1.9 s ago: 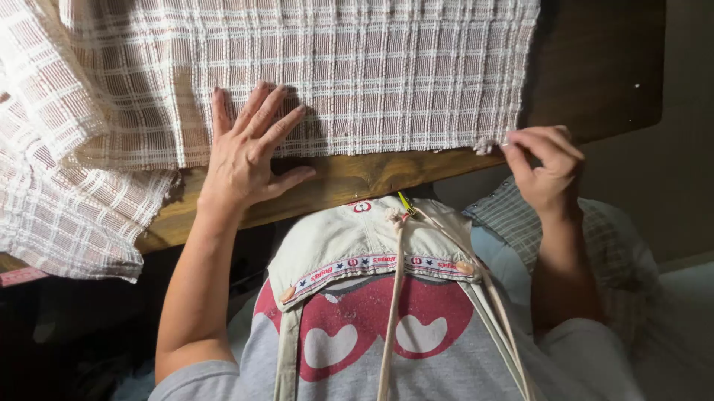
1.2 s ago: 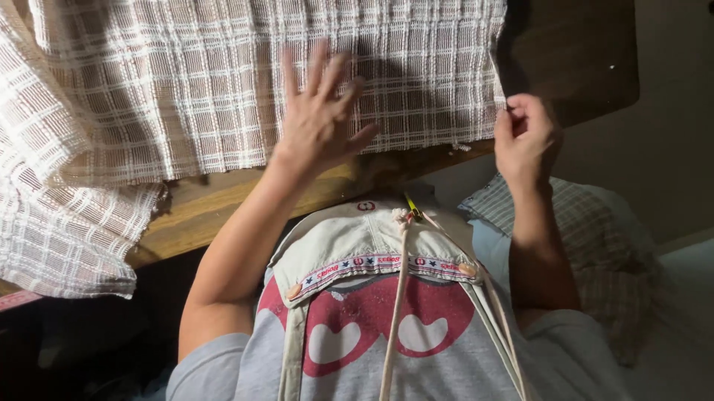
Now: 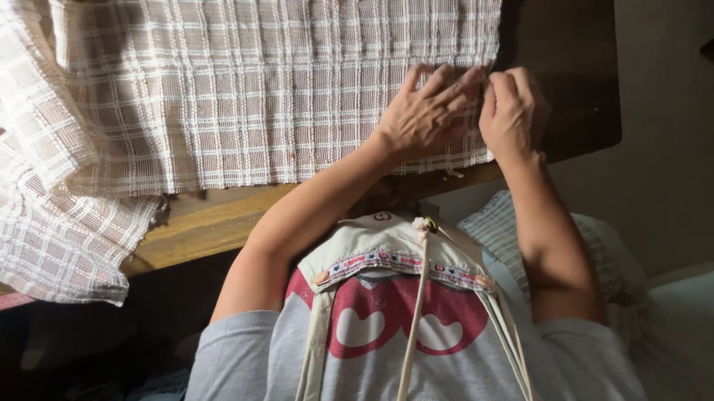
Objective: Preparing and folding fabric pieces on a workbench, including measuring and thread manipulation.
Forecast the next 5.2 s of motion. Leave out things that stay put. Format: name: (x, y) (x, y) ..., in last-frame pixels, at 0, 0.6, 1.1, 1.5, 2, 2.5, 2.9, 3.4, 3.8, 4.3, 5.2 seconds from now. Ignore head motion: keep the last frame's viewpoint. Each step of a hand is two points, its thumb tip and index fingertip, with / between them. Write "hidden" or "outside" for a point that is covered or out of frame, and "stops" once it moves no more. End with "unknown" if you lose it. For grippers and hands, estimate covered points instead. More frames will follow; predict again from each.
long plaid fabric piece: (251, 95) (256, 96) (223, 113) (260, 106) (256, 115) (265, 114) (260, 114) (244, 109) (247, 117) (257, 84) (255, 68)
frayed white yarn scrap: (452, 174) (452, 174) (452, 174) (452, 174) (452, 174) (452, 174) (489, 160) (586, 103) stops
left hand: (468, 127)/(476, 86) (464, 130)/(477, 82) (401, 120)/(401, 68) (370, 175)/(368, 116) (374, 177)/(371, 118) (384, 179)/(384, 122) (399, 183)/(406, 130) (281, 186)/(292, 150) (197, 173)/(210, 144) (191, 108)/(180, 118) (171, 94)/(164, 105)
right hand: (496, 82)/(494, 86) (494, 68)/(501, 67) (439, 51)/(433, 51) (507, 59)/(499, 53) (499, 140)/(477, 130) (480, 153)/(488, 146) (518, 152)/(523, 153) (494, 143)/(489, 121) (521, 107)/(515, 102) (531, 66)/(528, 70) (517, 57)/(535, 30)

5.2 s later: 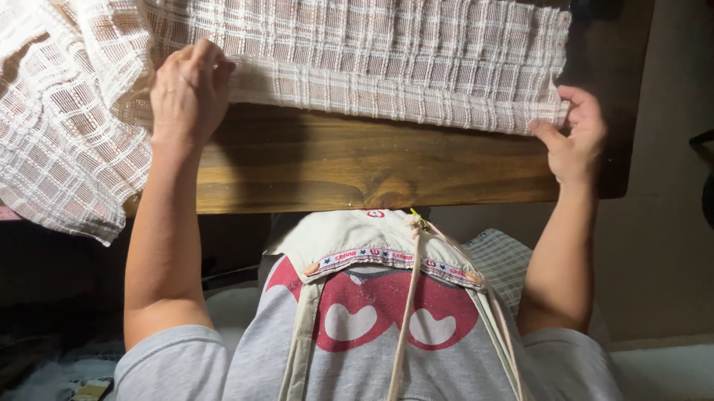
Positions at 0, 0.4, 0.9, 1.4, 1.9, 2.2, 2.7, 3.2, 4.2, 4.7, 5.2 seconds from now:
long plaid fabric piece: (307, 58) (290, 63) (288, 61) (279, 58) (283, 56) (283, 54) (250, 70) (289, 52) (191, 87) (179, 91) (141, 103)
left hand: (222, 60)/(212, 67) (185, 59)/(169, 72) (203, 67)/(172, 74) (402, 190)/(409, 125) (417, 171)/(426, 113) (419, 173)/(429, 119) (415, 166)/(419, 132) (202, 174)/(145, 148) (81, 191)/(52, 153) (91, 181)/(45, 142) (33, 183)/(3, 168)
right hand: (536, 114)/(557, 95) (516, 112)/(521, 111) (511, 125)/(522, 123) (515, 122)/(519, 124) (516, 129)/(522, 126) (522, 115)/(541, 111) (430, 133)/(439, 103) (551, 142)/(544, 118) (317, 128)/(303, 105) (285, 125)/(282, 103) (160, 179)/(157, 137)

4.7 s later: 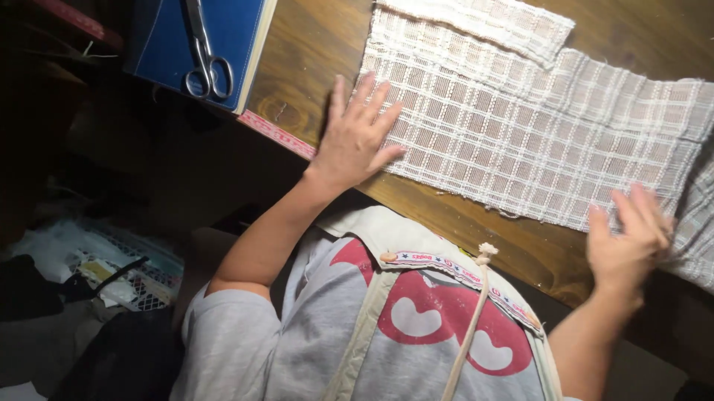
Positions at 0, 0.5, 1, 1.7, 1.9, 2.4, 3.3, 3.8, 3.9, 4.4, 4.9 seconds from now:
long plaid fabric piece: (558, 139) (533, 134) (531, 142) (559, 116) (560, 114) (565, 110) (524, 139) (527, 139) (528, 138) (524, 134) (523, 132)
left hand: (408, 155)/(403, 104) (356, 126)/(353, 103) (341, 133)/(364, 91) (379, 45)/(361, 56) (380, 45)/(361, 56) (371, 58)/(371, 57) (362, 115)/(357, 107) (352, 109)/(349, 109) (353, 109)/(348, 111) (343, 94)/(344, 89) (355, 91)/(348, 94)
right hand: (593, 205)/(608, 189) (462, 187)/(480, 149) (476, 173)/(481, 164) (502, 111)/(508, 121) (503, 112)/(510, 121) (490, 141)/(495, 130) (390, 165)/(391, 124) (377, 159)/(376, 118) (363, 153)/(363, 116) (355, 144)/(353, 109) (351, 143)/(355, 100)

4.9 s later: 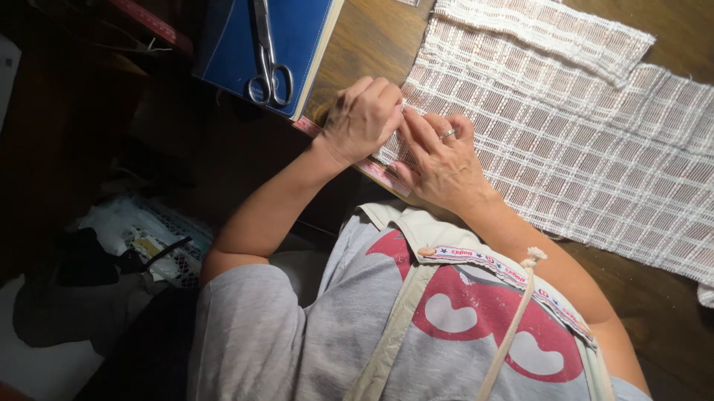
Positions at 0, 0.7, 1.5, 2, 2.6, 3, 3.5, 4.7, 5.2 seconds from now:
long plaid fabric piece: (580, 165) (582, 166) (581, 164) (584, 161) (585, 163) (585, 162) (585, 163) (588, 166) (596, 162)
left hand: (399, 106)/(392, 109) (402, 105)/(398, 99) (403, 93)/(407, 86) (404, 82)/(398, 78) (405, 74)/(397, 77) (409, 80)/(408, 78) (406, 65)/(406, 70) (412, 58)/(408, 57) (416, 43)/(411, 58)
right hand: (391, 161)/(399, 119) (396, 157)/(401, 119) (388, 158)/(408, 105) (391, 157)/(412, 113) (388, 155)/(416, 94) (392, 154)/(415, 95) (389, 140)/(426, 78) (396, 136)/(425, 74) (398, 138)/(426, 74)

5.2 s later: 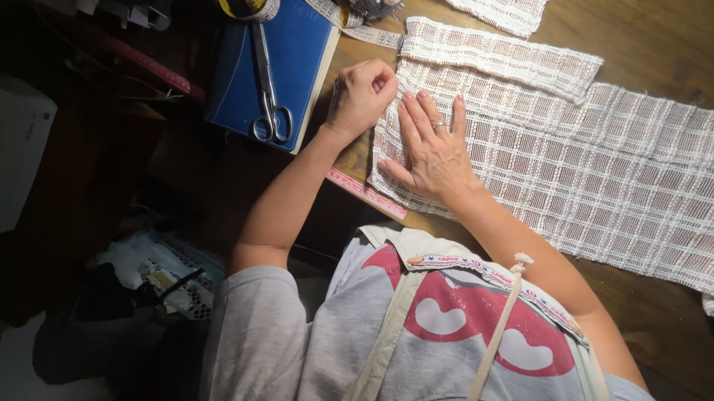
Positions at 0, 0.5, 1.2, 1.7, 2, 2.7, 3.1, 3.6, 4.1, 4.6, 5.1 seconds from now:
long plaid fabric piece: (563, 173) (559, 177) (557, 181) (545, 182) (544, 182) (548, 184) (551, 180) (565, 175) (578, 175) (575, 175) (572, 174)
thin white thread: hidden (388, 104) (376, 128) (359, 135) (351, 137) (350, 136) (356, 125) stops
left hand: (391, 78)/(387, 92) (385, 101)/(381, 69) (393, 145)/(381, 123) (360, 124)/(361, 123) (369, 138)/(381, 124) (371, 142)/(374, 117) (453, 184)/(439, 125) (427, 146)/(429, 101) (429, 146)/(430, 95) stops
right hand: (380, 161)/(400, 104) (381, 171)/(400, 103) (378, 175)/(400, 107) (382, 176)/(401, 107) (384, 174)/(402, 106) (379, 174)/(400, 107) (405, 150)/(405, 104) (397, 164)/(415, 100) (499, 155)/(542, 103) stops

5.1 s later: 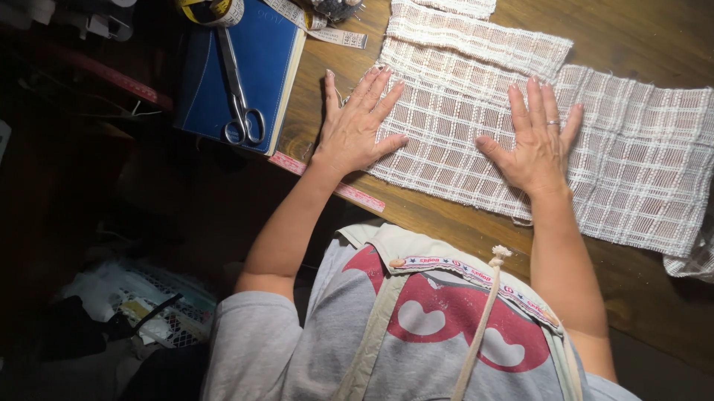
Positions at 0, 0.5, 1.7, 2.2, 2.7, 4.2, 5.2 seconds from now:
narrow plaid fabric strip: (480, 38) (480, 38) (480, 38) (480, 38) (480, 38) (480, 38) (485, 19)
left hand: (410, 136)/(404, 82) (434, 155)/(434, 106) (432, 155)/(428, 95) (433, 154)/(428, 94) (433, 154)/(428, 94) (364, 143)/(371, 130) (390, 113)/(377, 77)
right hand: (480, 136)/(512, 84) (496, 176)/(527, 126) (494, 181)/(532, 135) (494, 180)/(532, 134) (494, 180)/(532, 135) (519, 194)/(533, 177) (567, 14)/(574, 19)

